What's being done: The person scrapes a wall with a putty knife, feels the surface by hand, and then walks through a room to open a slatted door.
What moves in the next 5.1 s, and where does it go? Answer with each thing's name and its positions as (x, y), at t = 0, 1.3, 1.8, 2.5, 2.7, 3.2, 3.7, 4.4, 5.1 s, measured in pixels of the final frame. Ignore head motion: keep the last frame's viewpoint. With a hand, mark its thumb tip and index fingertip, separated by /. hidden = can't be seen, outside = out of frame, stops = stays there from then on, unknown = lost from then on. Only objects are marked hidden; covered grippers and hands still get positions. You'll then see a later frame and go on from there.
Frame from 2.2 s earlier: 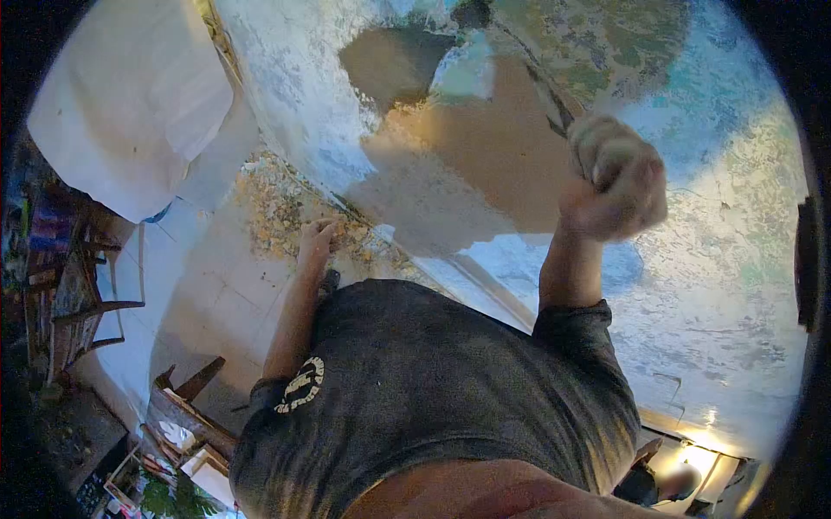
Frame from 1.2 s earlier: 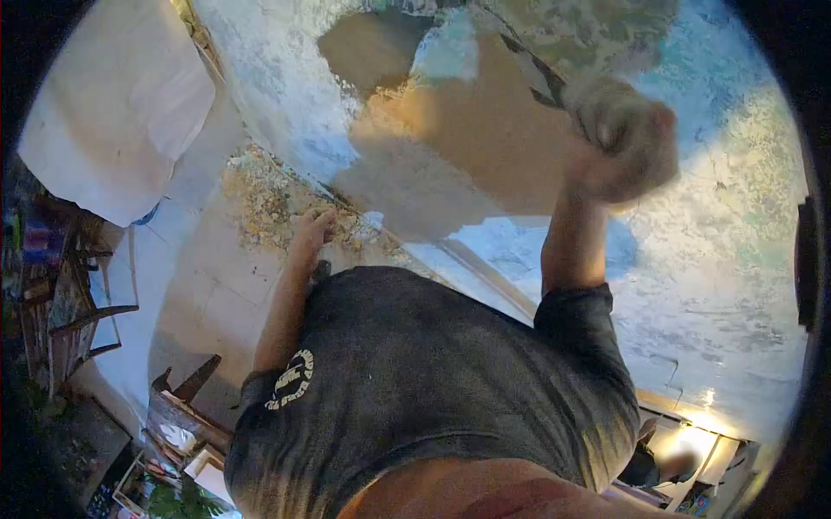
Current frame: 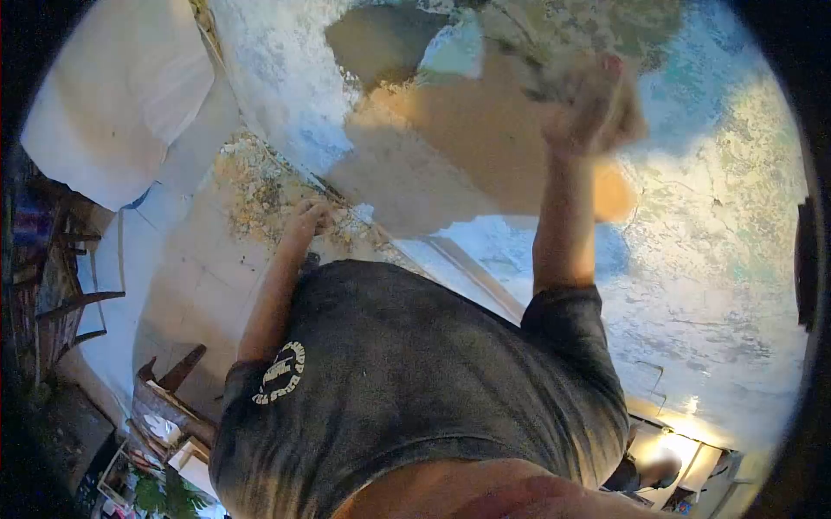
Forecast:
putty knife with wooden handle: (538, 75) (516, 60) (538, 82) (492, 76) (518, 72) (514, 70) (508, 89) (461, 106) hidden
left hand: (324, 203)/(327, 210) (322, 188)/(324, 195) (330, 177)/(333, 185) (334, 184)/(336, 193) (335, 187)/(338, 196) (334, 185)/(336, 193) (332, 187)/(335, 195) (325, 191)/(329, 198) (322, 194)/(326, 198)
right hand: (607, 64)/(585, 84) (554, 107)/(548, 87) (616, 126)/(588, 156) (552, 78)/(540, 107) (582, 121)/(566, 148) (570, 99)/(555, 128) (607, 115)/(567, 146) (498, 108)/(499, 124) (451, 126)/(445, 133)

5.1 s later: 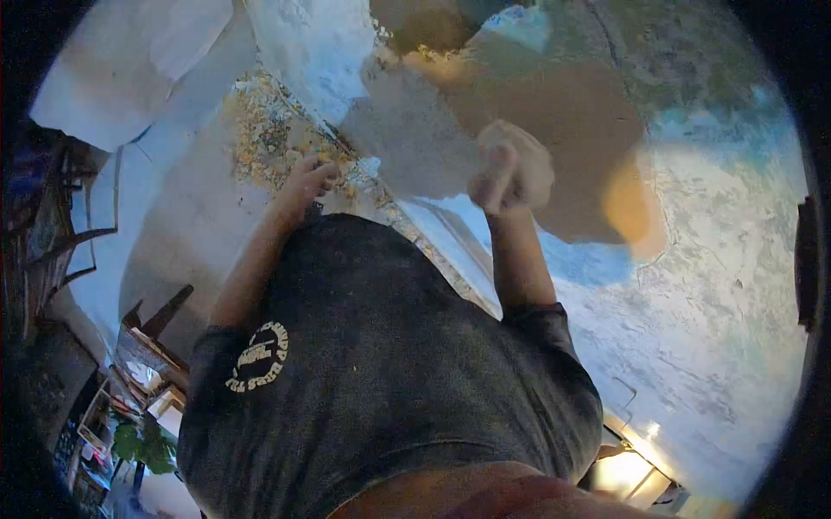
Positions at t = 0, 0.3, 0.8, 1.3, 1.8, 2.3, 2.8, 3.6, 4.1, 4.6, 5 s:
putty knife with wooden handle: hidden hidden hidden hidden hidden hidden (462, 98) (456, 93) (453, 89) (481, 96) (450, 123)
right hand: (498, 131)/(488, 136) (502, 139)/(493, 140) (472, 115)/(469, 123) (462, 88)/(463, 105) (454, 102)/(451, 107) (451, 99)/(448, 110) (474, 101)/(464, 109) (473, 138)/(467, 145) (442, 118)/(447, 130) (481, 126)/(476, 134) (475, 128)/(479, 145)

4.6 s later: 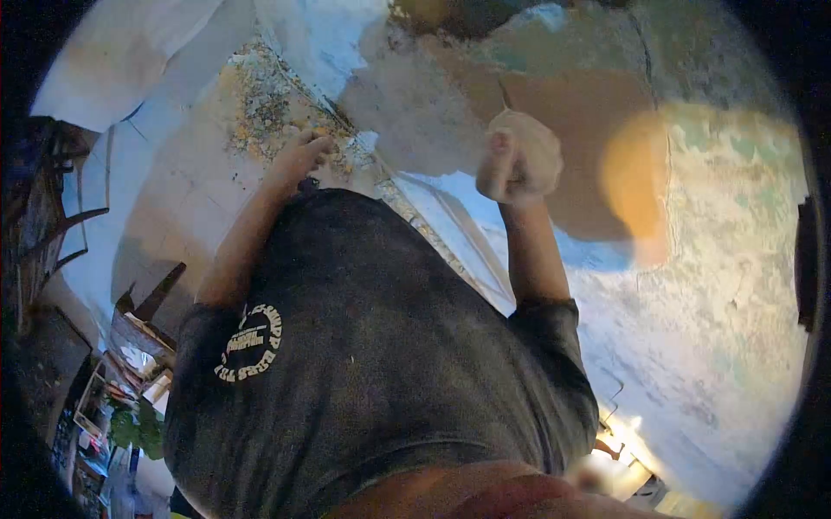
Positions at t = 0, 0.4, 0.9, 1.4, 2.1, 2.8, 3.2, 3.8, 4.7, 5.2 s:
putty knife with wooden handle: (505, 99) (467, 120) (435, 140) (414, 154) (377, 179) (408, 233) (363, 113) (401, 60) (398, 63) (405, 54)
left hand: (327, 137)/(329, 142) (331, 144)/(332, 151) (327, 146)/(328, 151) (371, 176)/(385, 161) (369, 171)/(381, 165) (327, 195)/(332, 197) (356, 119)/(360, 117) (412, 64)/(413, 67) (409, 67)/(410, 66) (412, 61)/(413, 58)
right hand: (503, 132)/(495, 138) (497, 133)/(498, 150) (447, 124)/(449, 142) (489, 166)/(470, 164) (375, 200)/(369, 203) (401, 238)/(400, 241) (347, 129)/(345, 125) (387, 78)/(408, 79) (385, 84)/(407, 85) (395, 74)/(407, 74)

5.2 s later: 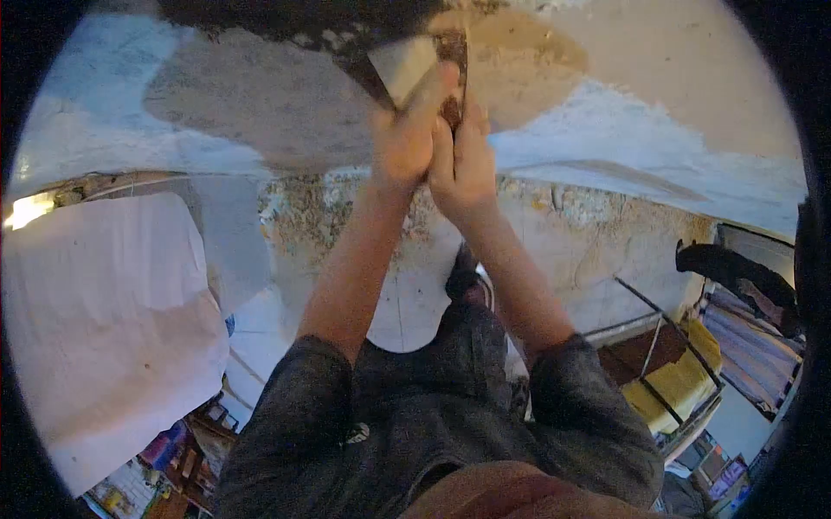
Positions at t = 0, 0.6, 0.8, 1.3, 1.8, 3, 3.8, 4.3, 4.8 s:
putty knife with wooden handle: (415, 80) (421, 102) (420, 105) (448, 117) (357, 304) (374, 354) (311, 339) (365, 246) (408, 112)
left hand: (441, 82)/(434, 74) (444, 93)/(443, 86) (438, 94)/(442, 91) (431, 139)/(432, 128) (338, 297)/(332, 274) (306, 349)/(311, 333) (248, 292)/(286, 261) (358, 227)/(379, 226) (433, 96)/(432, 114)
right hand: (438, 120)/(450, 102) (434, 138)/(449, 121) (431, 131)/(446, 111) (450, 187)/(448, 192) (402, 314)/(417, 324) (425, 426)/(429, 390) (366, 423)/(377, 397) (394, 329)/(388, 344) (437, 164)/(432, 164)

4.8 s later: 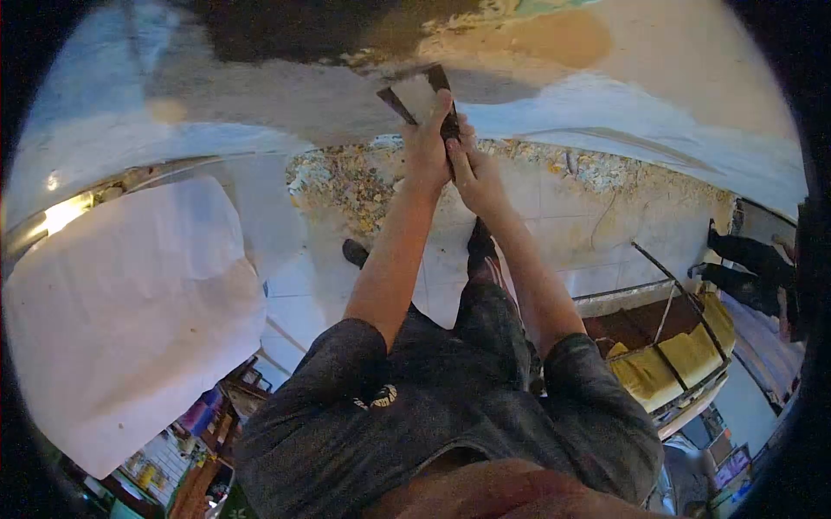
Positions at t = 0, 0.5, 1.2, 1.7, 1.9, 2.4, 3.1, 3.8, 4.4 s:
putty knife with wooden handle: (426, 104) (431, 96) (434, 91) (432, 93) (434, 92) (439, 94) (437, 75) (415, 70) (417, 76)
left hand: (445, 93)/(446, 106) (454, 87)/(454, 91) (456, 80)/(458, 94) (451, 82)/(456, 94) (457, 89)/(461, 99) (453, 82)/(459, 97) (460, 72)/(462, 87) (437, 67)/(447, 81) (435, 79)/(439, 83)
right hand: (452, 146)/(449, 145) (456, 127)/(450, 136) (460, 132)/(457, 142) (463, 132)/(462, 144) (462, 137)/(463, 148) (471, 134)/(469, 149) (462, 127)/(466, 121) (453, 119)/(453, 117) (449, 114)/(444, 135)

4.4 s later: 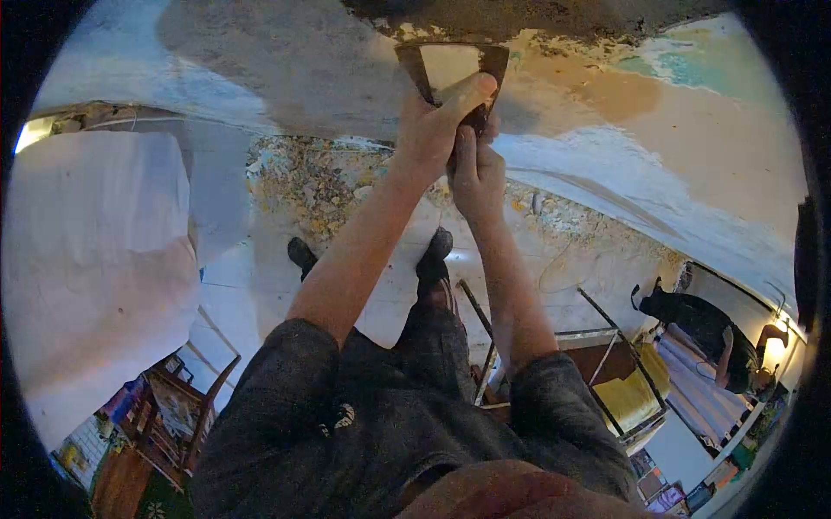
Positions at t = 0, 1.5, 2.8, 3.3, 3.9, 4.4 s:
putty knife with wooden handle: (456, 83) (467, 244) (516, 216) (485, 198) (522, 134) (518, 133)
left hand: (489, 93)/(482, 98) (476, 98)/(510, 57) (378, 201)/(377, 209) (393, 193)/(382, 167) (519, 138)/(527, 152) (525, 137)/(510, 150)
right hand: (471, 133)/(454, 154) (471, 263)/(466, 288) (527, 248)/(536, 234) (540, 246)/(537, 230) (494, 178)/(479, 183) (500, 168)/(480, 163)

